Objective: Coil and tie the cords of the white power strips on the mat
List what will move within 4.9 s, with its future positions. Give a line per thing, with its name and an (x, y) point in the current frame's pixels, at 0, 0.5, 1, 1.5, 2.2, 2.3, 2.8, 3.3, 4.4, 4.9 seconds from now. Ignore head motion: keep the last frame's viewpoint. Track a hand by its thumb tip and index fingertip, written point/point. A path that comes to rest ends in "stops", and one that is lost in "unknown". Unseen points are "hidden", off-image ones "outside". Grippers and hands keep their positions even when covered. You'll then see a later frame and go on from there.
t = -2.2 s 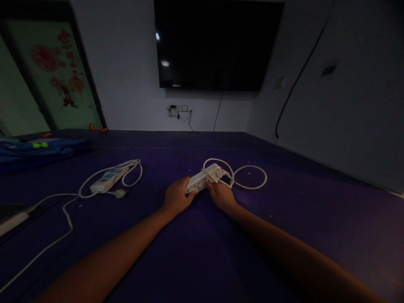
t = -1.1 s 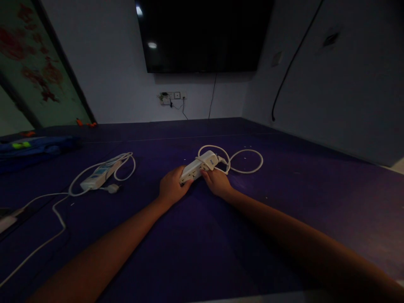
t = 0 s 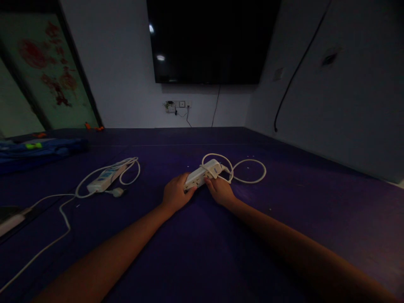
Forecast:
right hand: (205, 179)/(204, 181) (205, 179)/(205, 183) (205, 179)/(206, 185) (205, 179)/(205, 182) (205, 179)/(208, 184) (205, 179)/(208, 185) (203, 179)/(209, 184) (202, 183)/(211, 186) (202, 185)/(208, 183) (201, 183)/(208, 186)

